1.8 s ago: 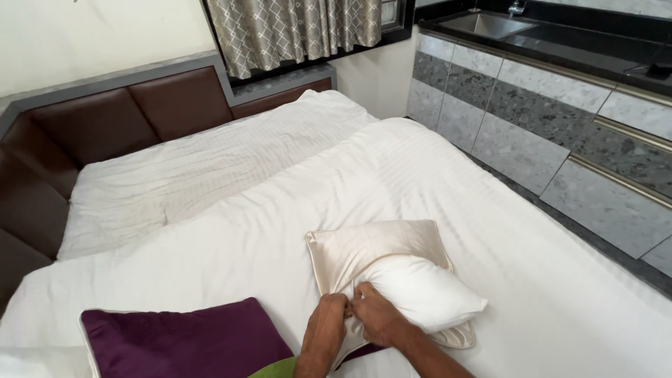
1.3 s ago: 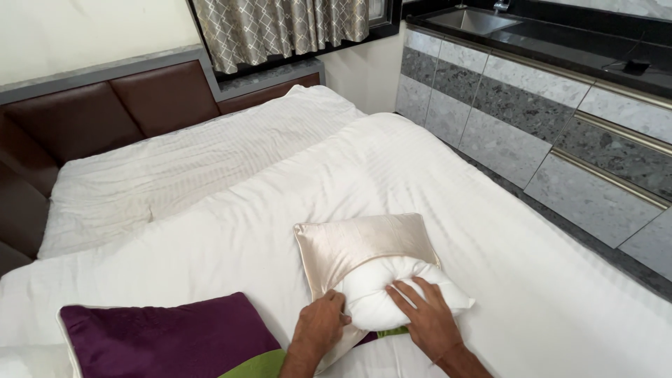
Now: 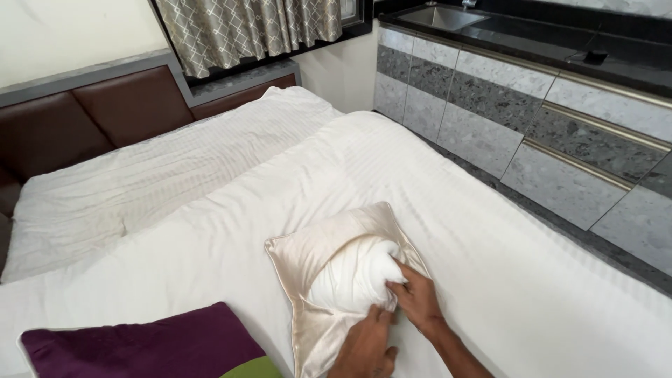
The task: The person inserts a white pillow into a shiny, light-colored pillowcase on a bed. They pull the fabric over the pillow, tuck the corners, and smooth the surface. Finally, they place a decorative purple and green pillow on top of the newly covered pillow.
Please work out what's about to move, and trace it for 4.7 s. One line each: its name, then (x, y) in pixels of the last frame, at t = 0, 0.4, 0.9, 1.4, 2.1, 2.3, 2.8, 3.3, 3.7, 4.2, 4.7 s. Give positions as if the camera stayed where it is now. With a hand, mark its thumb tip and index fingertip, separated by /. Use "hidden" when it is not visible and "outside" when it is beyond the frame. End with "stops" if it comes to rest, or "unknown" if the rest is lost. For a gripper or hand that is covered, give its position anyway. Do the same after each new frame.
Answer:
cream, purple and green satin cushion cover: (322, 265) (326, 265) (341, 261) (358, 282) (359, 280) (359, 278) (355, 279) stops
left hand: (391, 355)/(391, 323) (392, 324)/(397, 321) (374, 314)/(369, 308) (369, 297)/(354, 278) (364, 286)/(365, 274) (352, 277)/(351, 271) (366, 263)/(371, 250) (354, 286)/(363, 279) (358, 284)/(340, 262) (321, 279)/(319, 268) (336, 273)/(340, 262)
right hand: (387, 282)/(390, 257) (394, 282)/(400, 277) (408, 289)/(407, 284) (381, 276)/(406, 283) (372, 289)/(381, 275) (381, 279)/(395, 267) (372, 290)/(374, 274) (368, 299)/(370, 289) (381, 285)/(395, 267) (380, 268)/(382, 259) (371, 267)/(371, 266)

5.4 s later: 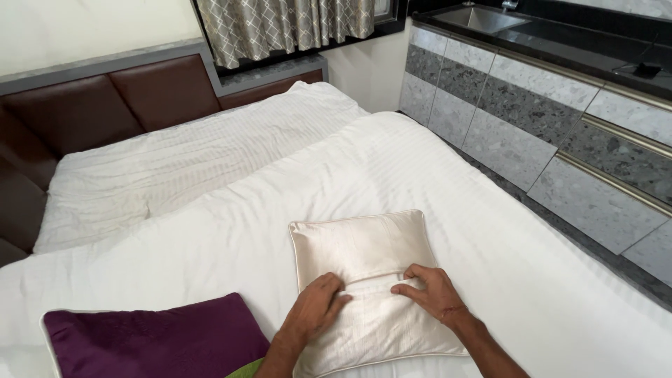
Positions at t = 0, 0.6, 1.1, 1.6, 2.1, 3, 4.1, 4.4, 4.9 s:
cream, purple and green satin cushion cover: (372, 287) (364, 283) (369, 287) (371, 284) (367, 291) (370, 291) (387, 242) (387, 236) (384, 275)
left hand: (350, 297)/(341, 294) (337, 279)/(327, 283) (334, 291)/(330, 288) (338, 279)/(332, 273) (379, 307)/(366, 289) (359, 319)/(355, 289) (325, 237)/(323, 228) (318, 246)/(288, 231) (376, 285)/(359, 257)
right hand: (393, 289)/(406, 285) (386, 273)/(399, 272) (408, 284)/(417, 282) (423, 275)/(425, 271) (408, 291)/(409, 279) (364, 334)/(375, 291) (430, 276)/(430, 241) (457, 229)/(455, 240) (384, 286)/(391, 258)

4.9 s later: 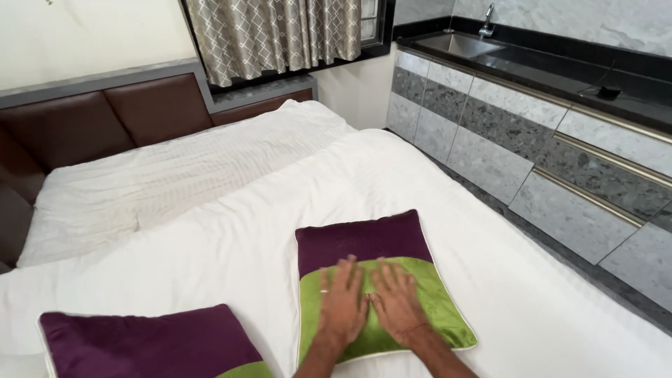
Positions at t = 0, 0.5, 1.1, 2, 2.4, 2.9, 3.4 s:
cream, purple and green satin cushion cover: (373, 283) (370, 284) (378, 291) (377, 289) (394, 292) (421, 314) (425, 337)
left hand: (365, 293)/(349, 266) (365, 319)/(329, 278) (337, 352)/(329, 306) (369, 357)/(323, 305) (385, 346)/(330, 330) (411, 367)/(364, 356) outside
right hand: (373, 294)/(380, 267) (418, 293)/(440, 282) (372, 284)/(385, 259) (424, 319)/(442, 308) (449, 302)/(458, 311) (494, 312)/(487, 316) (496, 329)/(492, 335)

